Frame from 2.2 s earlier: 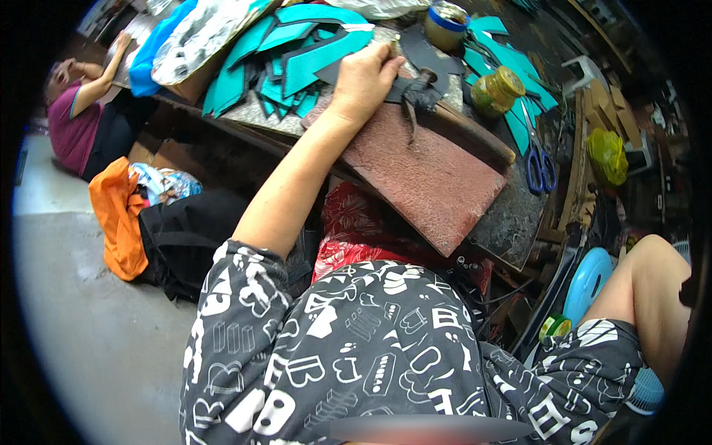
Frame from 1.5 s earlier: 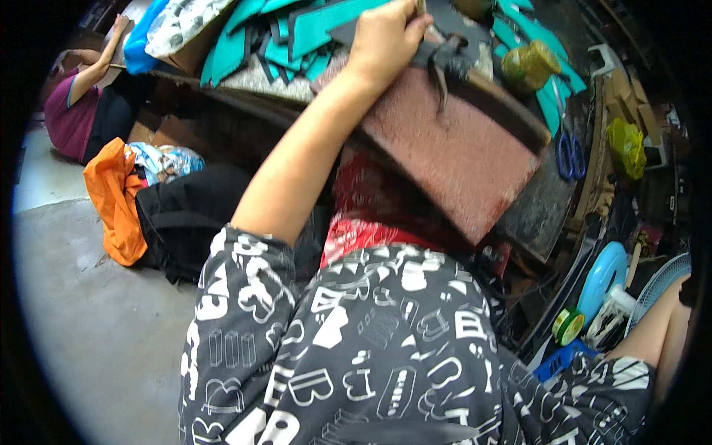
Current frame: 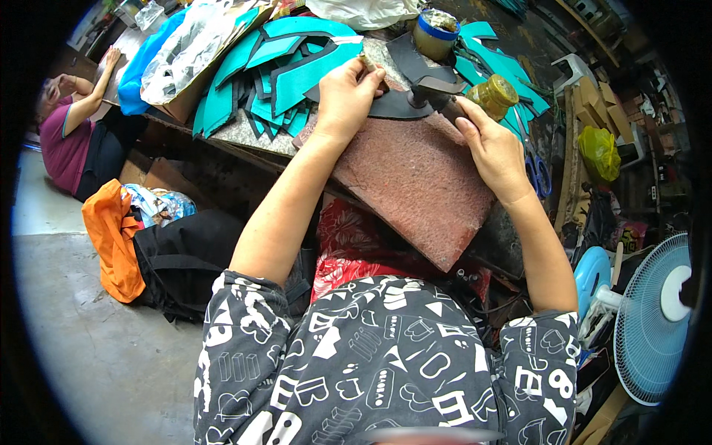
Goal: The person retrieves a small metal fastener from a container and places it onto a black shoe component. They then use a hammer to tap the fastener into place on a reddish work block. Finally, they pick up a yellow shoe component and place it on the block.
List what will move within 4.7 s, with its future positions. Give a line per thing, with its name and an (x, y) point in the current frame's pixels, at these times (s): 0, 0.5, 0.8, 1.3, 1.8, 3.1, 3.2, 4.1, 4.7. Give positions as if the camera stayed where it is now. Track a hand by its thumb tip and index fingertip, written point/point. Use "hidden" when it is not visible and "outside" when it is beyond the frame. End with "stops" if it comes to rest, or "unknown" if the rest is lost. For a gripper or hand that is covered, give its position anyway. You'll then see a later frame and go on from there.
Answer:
claw hammer with wooden handle: (447, 106) (448, 106) (455, 86) (453, 89) (447, 102) (454, 108) (453, 107) (447, 103) (446, 104)
small metal punch with wrapped grip: (370, 69) (371, 69) (387, 67) (392, 68) (375, 66) (319, 62) (324, 72) (367, 28) (362, 65)
black U-shaped shoe component: (398, 105) (399, 105) (411, 99) (413, 102) (402, 105) (398, 101) (398, 101) (398, 101) (392, 98)
left hand: (381, 72)/(378, 72) (383, 70)/(380, 75) (395, 79)/(387, 74) (396, 77)/(389, 74) (388, 72)/(385, 74) (333, 60)/(330, 62) (336, 70)/(335, 71) (375, 37)/(366, 29) (374, 64)/(374, 63)
right hand: (461, 118)/(461, 100) (460, 120)/(458, 101) (474, 99)/(469, 82) (464, 105)/(462, 83) (456, 115)/(455, 94) (464, 122)/(461, 102) (464, 122)/(462, 103) (456, 116)/(453, 98) (456, 116)/(454, 100)

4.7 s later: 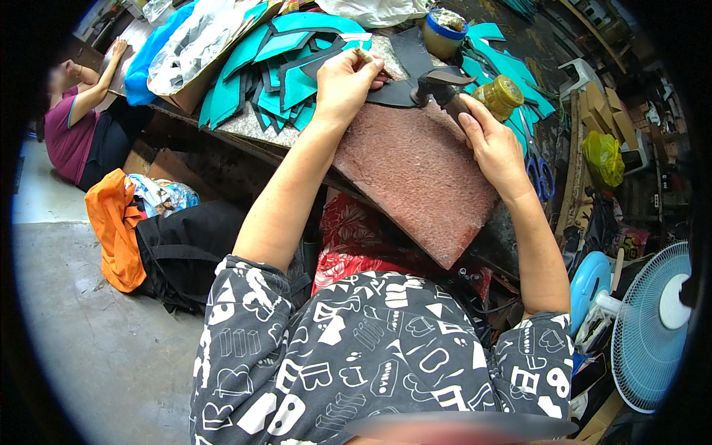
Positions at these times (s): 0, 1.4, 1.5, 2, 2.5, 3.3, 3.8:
claw hammer with wooden handle: (453, 102) (451, 94) (451, 94) (556, 51) (450, 94) (570, 52) (460, 62)
small metal punch with wrapped grip: (370, 61) (375, 57) (375, 57) (405, 53) (375, 53) (414, 55) (410, 59)
black U-shaped shoe component: (399, 95) (401, 91) (401, 91) (418, 82) (403, 89) (420, 82) (419, 81)
left hand: (382, 61)/(382, 60) (384, 56)/(384, 60) (385, 57)/(385, 62) (407, 66)/(401, 60) (386, 52)/(386, 58) (413, 66)/(406, 63) (413, 66)/(403, 63)
right hand: (462, 115)/(460, 99) (461, 106)/(458, 90) (463, 107)/(460, 91) (542, 58)/(519, 39) (460, 105)/(460, 87) (528, 57)/(523, 26) (488, 68)/(490, 39)

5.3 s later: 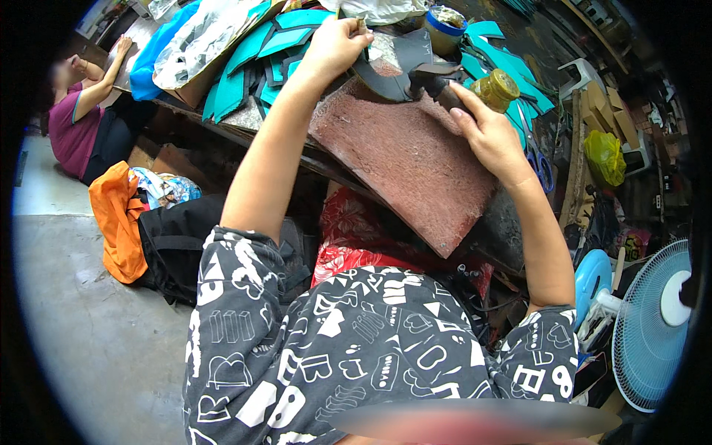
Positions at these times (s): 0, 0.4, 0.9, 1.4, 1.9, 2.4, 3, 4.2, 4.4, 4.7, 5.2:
claw hammer with wooden handle: (445, 95) (443, 95) (445, 95) (492, 31) (455, 55) (439, 88) (439, 90) (446, 89) (461, 78) (530, 70) (447, 92)
small metal punch with wrapped grip: (363, 32) (375, 52) (374, 53) (405, 51) (403, 55) (392, 54) (389, 49) (345, 64) (364, 49) (365, 24) (388, 17)
black U-shaped shoe component: (394, 86) (393, 89) (395, 89) (413, 76) (415, 73) (397, 87) (396, 89) (390, 85) (399, 75) (421, 53) (392, 79)
left hand: (372, 34)/(361, 28) (386, 52)/(385, 52) (388, 56)/(381, 60) (405, 66)/(397, 60) (402, 63)/(398, 58) (404, 60)/(388, 57) (401, 55)/(386, 57) (347, 56)/(348, 56) (380, 50)/(380, 51) (365, 16)/(370, 19) (387, 27)/(378, 27)
right hand: (455, 110)/(455, 85) (451, 111)/(452, 88) (453, 112)/(453, 90) (481, 58)/(483, 32) (458, 75)/(463, 45) (446, 105)/(449, 81) (445, 105)/(449, 82) (451, 104)/(454, 83) (469, 102)/(470, 79) (526, 104)/(526, 68) (455, 110)/(458, 85)

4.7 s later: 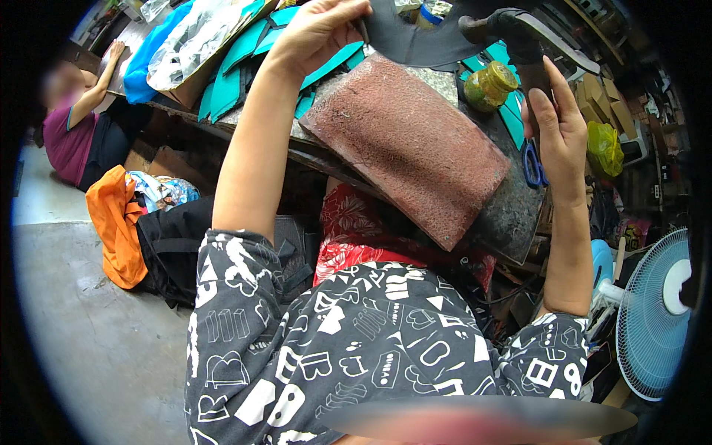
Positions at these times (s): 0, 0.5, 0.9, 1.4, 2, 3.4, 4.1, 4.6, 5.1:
claw hammer with wooden handle: (530, 61) (446, 85) (446, 88) (447, 87) (461, 51) (439, 83) (441, 67) (440, 58) (444, 54)
small metal punch with wrapped grip: (362, 18) (384, 11) (371, 43) (379, 37) (390, 36) (359, 21) (371, 37) stops
black U-shaped shoe component: (419, 46) (389, 73) (391, 76) (393, 74) (404, 73) (378, 69) (382, 73) stops
left hand: (362, 10)/(367, 13) (383, 21)/(373, 21) (385, 43)/(382, 47) (387, 46)/(383, 45) (396, 47)/(392, 44) (372, 31)/(369, 31) (375, 46)/(374, 41) stops
right hand: (526, 95)/(525, 59) (454, 102)/(456, 77) (453, 104)/(455, 79) (453, 99)/(455, 77) (468, 70)/(470, 46) (446, 99)/(447, 75) (453, 79)/(451, 57) (446, 73)/(446, 52) (449, 72)/(449, 48)

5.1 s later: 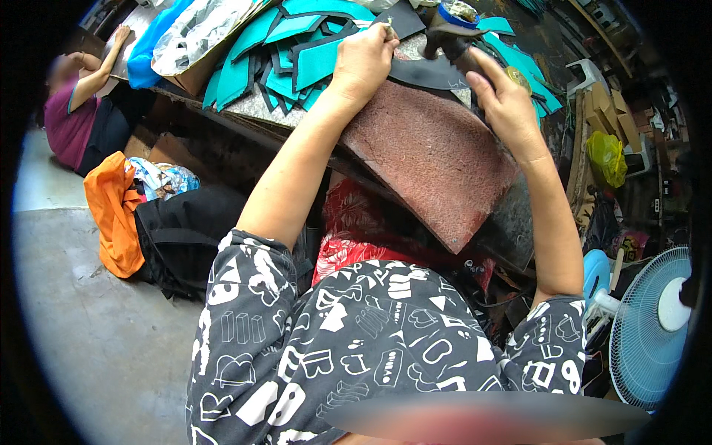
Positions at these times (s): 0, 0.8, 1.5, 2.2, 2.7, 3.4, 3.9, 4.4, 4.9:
claw hammer with wooden handle: (461, 56) (470, 43) (454, 77) (566, 38) (458, 82) (483, 80) (456, 85) (456, 88) (549, 28)
small metal punch with wrapped grip: (390, 32) (389, 31) (374, 35) (412, 37) (360, 34) (380, 1) (381, 9) (372, 34) (402, 31)
black U-shaped shoe component: (400, 69) (403, 70) (392, 68) (416, 72) (392, 63) (403, 41) (391, 56) (390, 64) (405, 70)
left hand: (394, 40)/(390, 36) (401, 40)/(389, 38) (384, 33)/(384, 35) (412, 46)/(406, 41) (372, 29)/(373, 30) (385, 5)/(389, 4) (393, 22)/(385, 20) (382, 33)/(382, 35) (410, 42)/(398, 37)
right hand: (465, 74)/(466, 50) (479, 65)/(477, 38) (458, 88)/(461, 65) (530, 37)/(524, 6) (465, 98)/(468, 78) (485, 104)/(487, 80) (463, 103)/(465, 80) (463, 103)/(465, 80) (517, 36)/(511, 3)

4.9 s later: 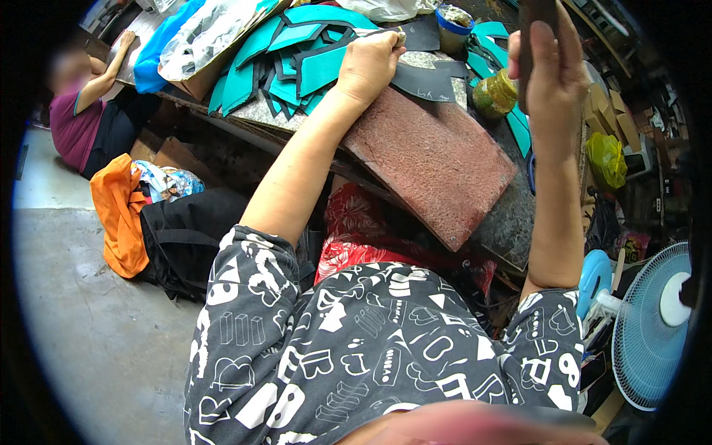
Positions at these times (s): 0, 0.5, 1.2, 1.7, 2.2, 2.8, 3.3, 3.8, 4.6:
claw hammer with wooden handle: (535, 28) (453, 84) (458, 48) (458, 82) (561, 36) (463, 84) (457, 90) (456, 88) (453, 97)
small metal punch with wrapped grip: (399, 38) (370, 40) (406, 44) (377, 40) (410, 40) (374, 43) (378, 17) (369, 14) (387, 44)
black U-shaped shoe component: (403, 76) (392, 71) (409, 78) (396, 72) (410, 76) (398, 67) (392, 52) (400, 46) (401, 72)
left hand: (406, 48)/(395, 44) (378, 37)/(380, 40) (411, 49)/(402, 44) (385, 38)/(386, 42) (412, 51)/(404, 45) (381, 40)/(379, 42) (384, 30)/(383, 28) (376, 18)/(379, 18) (399, 47)/(398, 49)
right hand: (504, 37)/(498, 6) (458, 97)/(461, 76) (476, 48)/(481, 22) (464, 95)/(467, 74) (520, 38)/(518, 11) (466, 96)/(469, 81) (463, 104)/(466, 79) (464, 107)/(469, 82) (461, 113)/(462, 92)

